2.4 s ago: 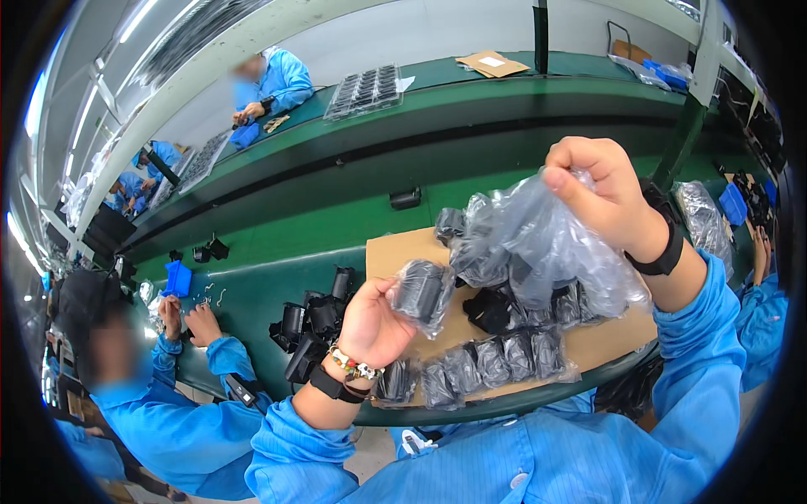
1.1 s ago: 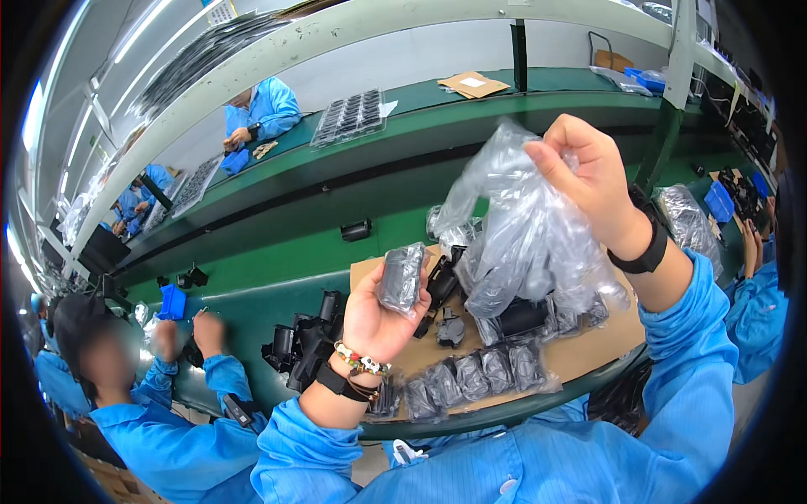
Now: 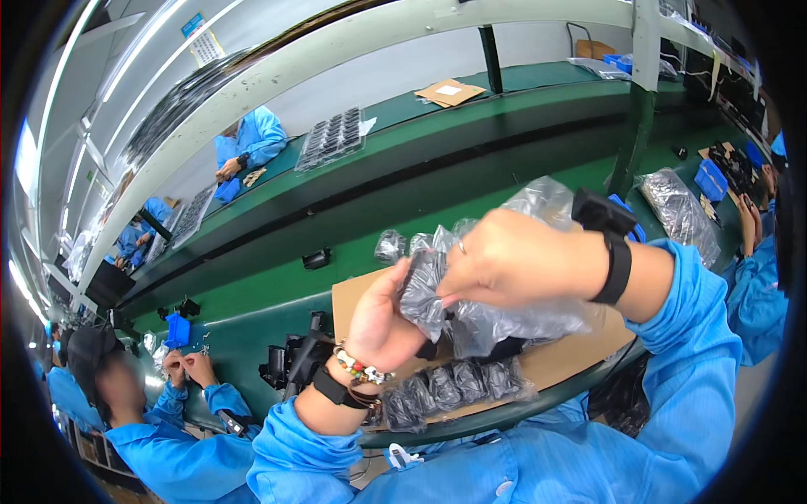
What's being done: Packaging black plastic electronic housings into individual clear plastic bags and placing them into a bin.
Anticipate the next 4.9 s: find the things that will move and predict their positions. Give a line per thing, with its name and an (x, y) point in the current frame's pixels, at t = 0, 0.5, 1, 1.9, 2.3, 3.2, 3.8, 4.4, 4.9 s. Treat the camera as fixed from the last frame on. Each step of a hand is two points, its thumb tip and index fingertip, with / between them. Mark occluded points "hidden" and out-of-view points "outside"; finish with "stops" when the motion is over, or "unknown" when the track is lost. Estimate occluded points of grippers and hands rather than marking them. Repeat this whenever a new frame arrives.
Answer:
bunch of clear plastic bags: (517, 296) (492, 218) (603, 206) (592, 219) (563, 252) (566, 210) (561, 262) (543, 269) (511, 289)
bagged black housing: (425, 287) (396, 144) (537, 173) (520, 266) (510, 276) hidden hidden hidden hidden
bagged black housing: hidden hidden hidden hidden hidden (360, 402) (420, 319) (500, 249) (467, 301)
bagged black housing: (400, 408) (400, 408) (400, 408) (400, 408) (400, 408) (400, 408) (400, 408) (400, 408) (366, 366)
left hand: (396, 265)/(435, 262) (436, 309)/(437, 297) (524, 328)/(519, 316) (520, 225)/(518, 245) (492, 218)/(506, 238) (379, 421)/(343, 391) (409, 339)/(404, 303) (398, 419)/(374, 385) (357, 400)/(357, 337)
right hand: (459, 302)/(442, 287) (427, 110)/(428, 109) (555, 125)/(559, 120) (547, 258)/(555, 244) (549, 233)/(547, 226) (593, 151)/(583, 154) (486, 328)/(450, 294) (544, 221)/(543, 220) (491, 286)/(511, 272)

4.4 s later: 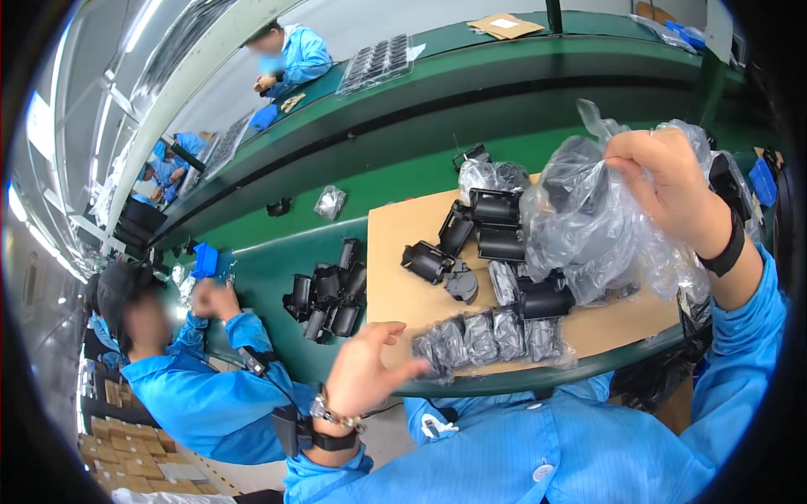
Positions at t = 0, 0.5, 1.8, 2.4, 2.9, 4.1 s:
bunch of clear plastic bags: (612, 220) (574, 238) (560, 251) (547, 216) (545, 220) (531, 231)
bagged black housing: (567, 186) (525, 245) hidden hidden hidden hidden
bagged black housing: (429, 354) (393, 309) (470, 227) (498, 218) hidden hidden
bagged black housing: (451, 344) (451, 344) (451, 344) (433, 332) (390, 259) (467, 221)
left hand: (420, 370)/(399, 329) (377, 350)/(386, 273) (440, 281)/(424, 221) (424, 343)/(431, 333) (337, 264)/(381, 221) (484, 359)/(465, 322)
right hand: (619, 164)/(618, 162) (551, 231)/(577, 217) (522, 212)/(527, 203) (554, 133)/(565, 128) (527, 209)/(523, 203) (508, 158)/(491, 146)

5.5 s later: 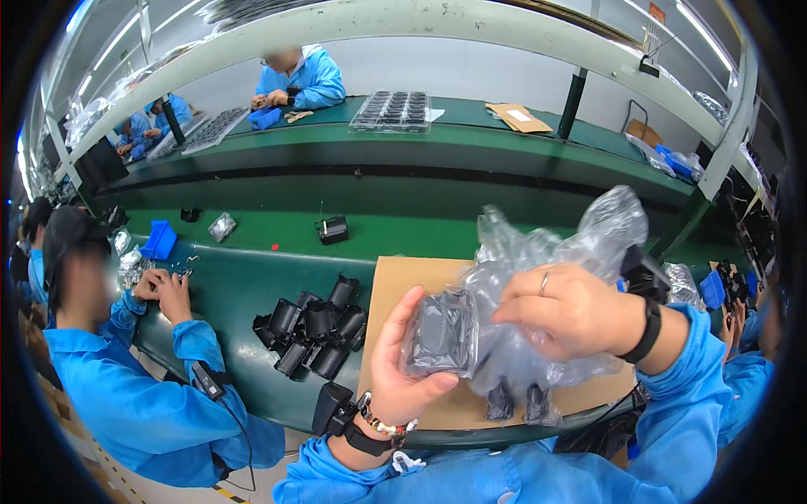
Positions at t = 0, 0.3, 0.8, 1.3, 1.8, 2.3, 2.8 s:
bunch of clear plastic bags: (542, 283) (522, 286) (537, 305) (554, 324) (557, 297) (517, 336) (508, 318)
bagged black housing: (441, 334) (442, 327) (496, 291) (507, 301) hidden hidden hidden
bagged black housing: (501, 401) (501, 401) (501, 401) (489, 408) (382, 334) (424, 331) (431, 292)
left hand: (447, 381)/(412, 289) (451, 367)/(440, 291) (402, 347)/(404, 325) (491, 433)/(478, 387) (344, 364)/(378, 299) (408, 356)/(417, 293) (338, 435)/(349, 407)
right hand: (530, 325)/(508, 320) (502, 329)/(483, 323) (541, 263)/(539, 257) (554, 256)/(554, 251) (535, 325)/(525, 321) (485, 338)/(471, 333) (505, 290)/(499, 286)

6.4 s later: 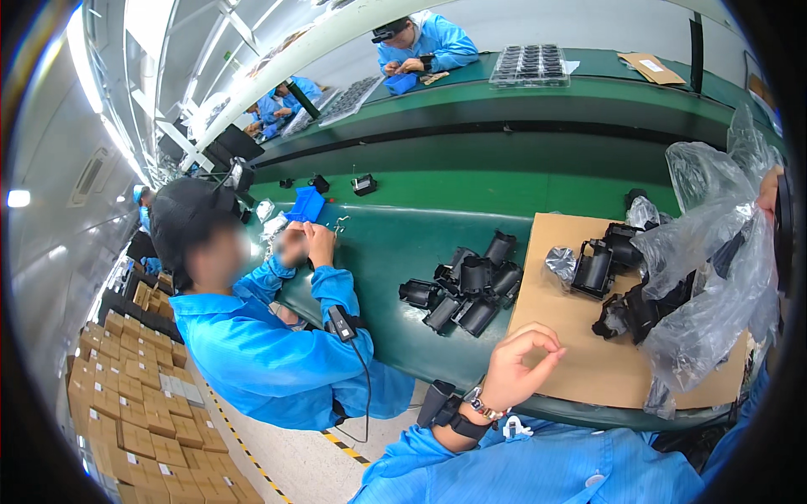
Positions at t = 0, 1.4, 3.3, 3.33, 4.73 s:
bunch of clear plastic bags: (712, 258) (715, 266) (717, 290) (716, 290) (714, 280)
black plastic housing: (561, 265) (561, 265) (571, 284) (572, 284) (540, 325)
small clear plastic bag: (559, 262) (559, 262) (566, 278) (566, 277) (597, 280)
left hand: (560, 354)/(554, 354) (564, 356)/(560, 354) (543, 273)/(544, 263) (545, 272)/(545, 263) (561, 243)/(572, 229)
right hand: (760, 211)/(760, 205) (756, 222)/(760, 221) (745, 213)/(745, 206) (741, 217)/(740, 211) (727, 228)/(726, 221)

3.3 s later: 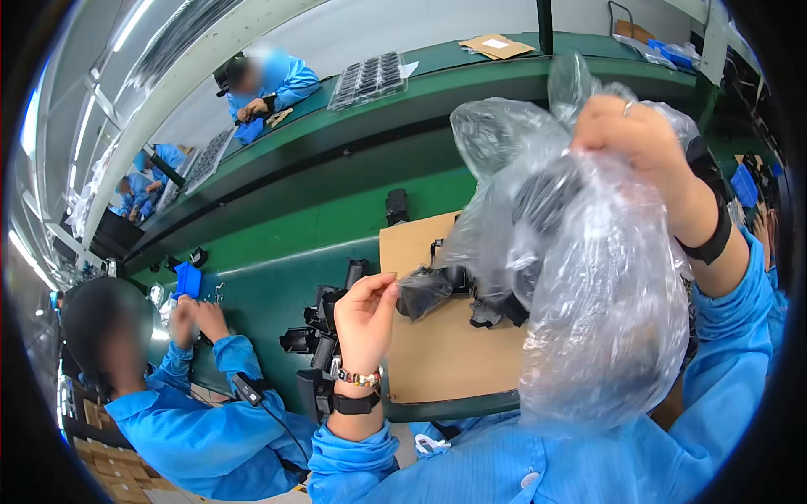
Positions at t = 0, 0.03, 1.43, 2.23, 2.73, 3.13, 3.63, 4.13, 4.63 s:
bunch of clear plastic bags: (580, 252) (579, 251) (569, 245) (572, 256) (602, 190) (593, 123) (633, 142) (575, 274) (709, 299)
black plastic housing: (424, 292) (424, 292) (406, 341) (406, 341) hidden hidden hidden hidden hidden
small clear plastic bag: (416, 287) (416, 287) (423, 290) (446, 323) (457, 337) (446, 329) (451, 318) hidden hidden
left hand: (393, 289)/(390, 281) (394, 288)/(391, 280) (373, 266)/(380, 248) (483, 358)/(485, 334) (439, 292)/(431, 287) (423, 324)/(417, 321) (395, 311)/(379, 292) (553, 270)/(561, 237) (690, 310)/(693, 292)
right hand: (595, 155)/(591, 148) (591, 162)/(587, 156) (570, 182)/(564, 176) (564, 223)/(548, 201) (602, 105)/(586, 97) (607, 133)/(587, 114) (637, 220)/(620, 186) (586, 352)/(573, 326) (704, 333)/(718, 323)

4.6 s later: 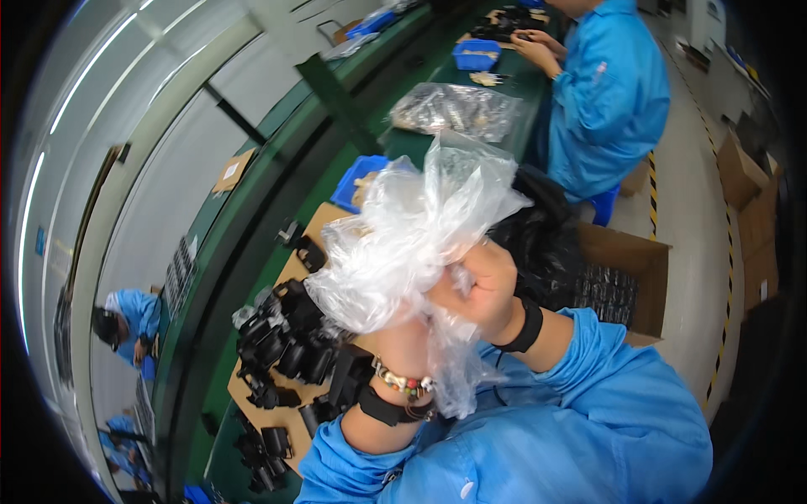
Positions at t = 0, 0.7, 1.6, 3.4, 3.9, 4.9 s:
bunch of clear plastic bags: (410, 246) (509, 292) (615, 259) hidden hidden hidden
black trash bag: (540, 239) (540, 239) (523, 235) (513, 291) (517, 276) (568, 266)
left hand: (400, 276)/(404, 250) (508, 316)/(513, 301) (508, 267)/(504, 230) (491, 392)/(519, 365) (495, 397)/(519, 370) (314, 502)/(322, 474)
right hand: (430, 280)/(430, 259) (529, 350)/(533, 294) (616, 263)/(620, 250) (504, 315)/(504, 308) (491, 284)/(506, 268) (635, 187)/(627, 187)

